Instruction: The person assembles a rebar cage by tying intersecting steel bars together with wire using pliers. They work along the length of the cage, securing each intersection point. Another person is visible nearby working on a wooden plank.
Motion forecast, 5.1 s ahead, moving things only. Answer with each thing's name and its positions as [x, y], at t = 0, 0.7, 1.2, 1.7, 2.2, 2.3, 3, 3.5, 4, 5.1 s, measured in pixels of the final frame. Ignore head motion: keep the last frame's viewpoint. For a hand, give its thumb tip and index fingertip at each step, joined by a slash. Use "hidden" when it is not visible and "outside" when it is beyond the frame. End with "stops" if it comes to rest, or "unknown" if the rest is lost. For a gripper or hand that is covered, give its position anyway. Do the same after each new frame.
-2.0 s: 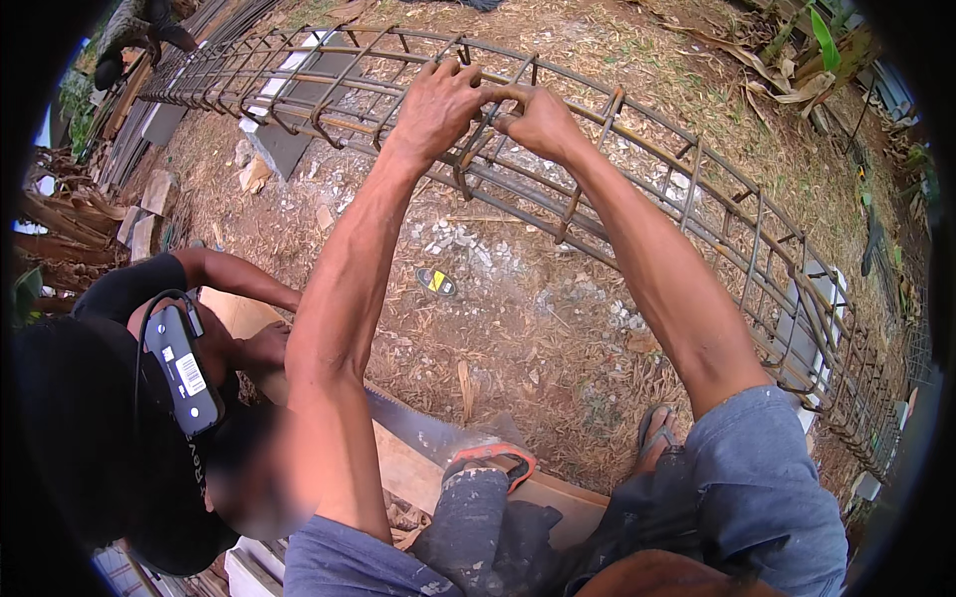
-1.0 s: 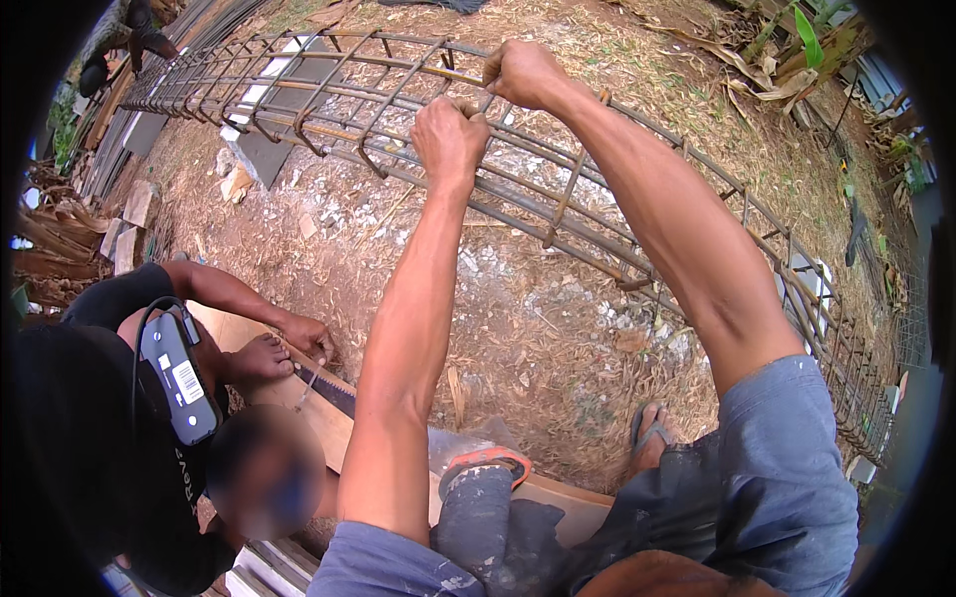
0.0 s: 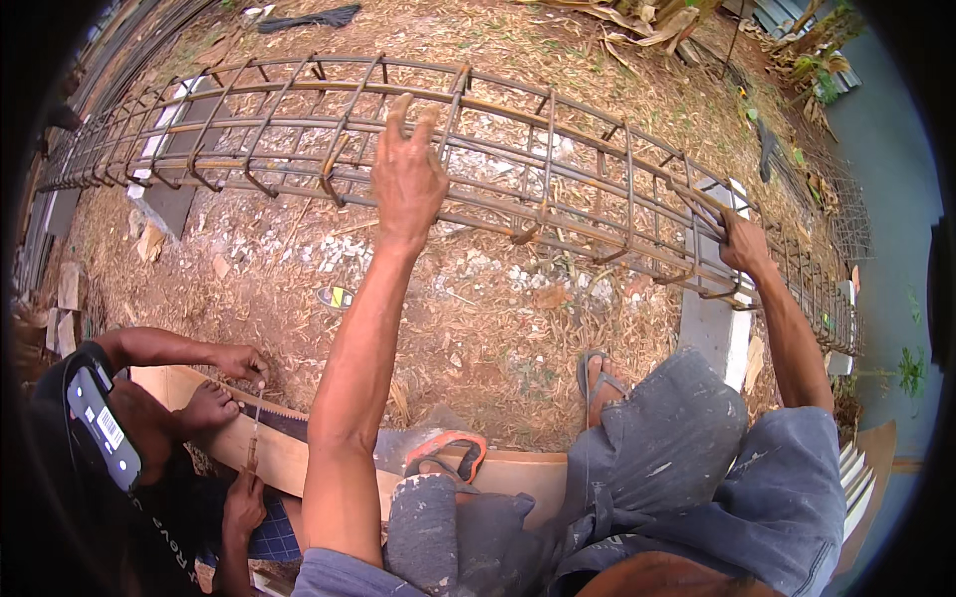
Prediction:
metal pliers: [705, 212] [357, 72] [357, 80] [377, 78] [383, 59] [373, 74] [402, 83] [369, 88] [393, 63] [450, 104]
left hand: [419, 152]/[432, 110] [436, 133]/[431, 128] [438, 130]/[432, 120] [398, 70]/[366, 53] [411, 53]/[396, 43] [395, 63]/[380, 53] [418, 55]/[384, 26] [430, 48]/[389, 37] [420, 49]/[402, 26] [483, 90]/[484, 72]
right hand: [730, 241]/[725, 219] [399, 47]/[369, 41] [395, 39]/[383, 48] [420, 79]/[439, 62] [424, 30]/[438, 3] [420, 38]/[437, 20] [439, 57]/[458, 55] [430, 39]/[403, 6] [434, 19]/[425, 8] [530, 122]/[520, 73]

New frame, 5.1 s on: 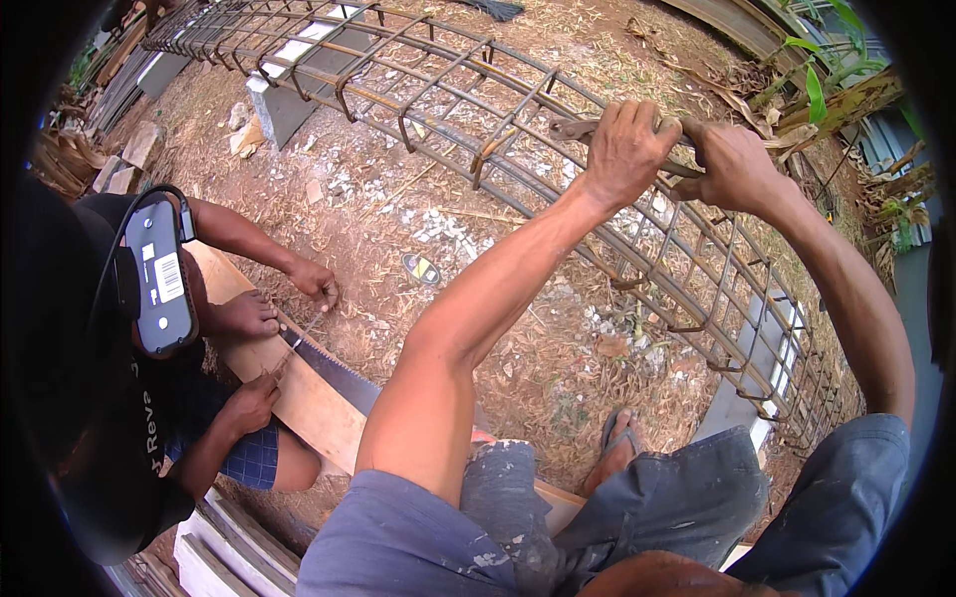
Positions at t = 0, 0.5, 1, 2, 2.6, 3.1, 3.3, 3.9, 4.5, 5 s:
metal pliers: [627, 143] [675, 280] [654, 209] [648, 239] stops
left hand: [656, 144]/[665, 130] [647, 287]/[646, 273] [621, 192]/[630, 189] [713, 394]/[713, 384] [665, 107]/[650, 122] [624, 155]/[619, 177] [640, 195]/[630, 218] [390, 77]/[387, 87] [351, 140]/[343, 144] [364, 90]/[364, 99]
right hand: [685, 188]/[691, 144] [728, 300]/[731, 295] [672, 246]/[682, 220] [766, 430]/[744, 414] [753, 95]/[714, 96] [679, 106]/[657, 124] [691, 139]/[666, 149] [459, 9]/[458, 20] [425, 91]/[423, 95] [436, 96]/[435, 100]

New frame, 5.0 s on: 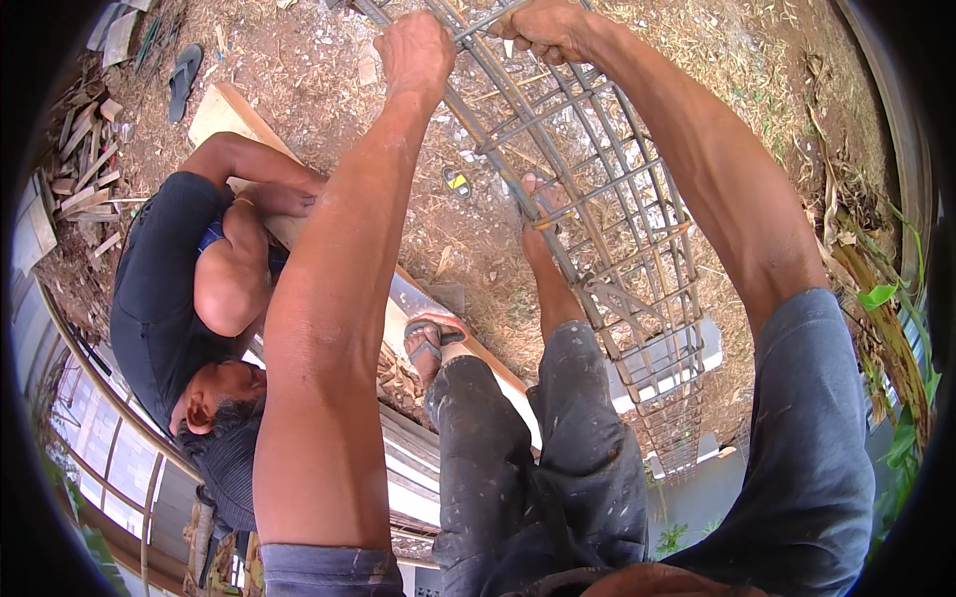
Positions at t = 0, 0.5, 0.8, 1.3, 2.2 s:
left hand: [439, 29]/[436, 30] [468, 20]/[460, 20] [459, 37]/[454, 26] [468, 26]/[467, 20] [466, 45]/[452, 41]
right hand: [529, 39]/[526, 40] [501, 25]/[515, 51] [510, 41]/[522, 42] outside [623, 319]/[620, 277]

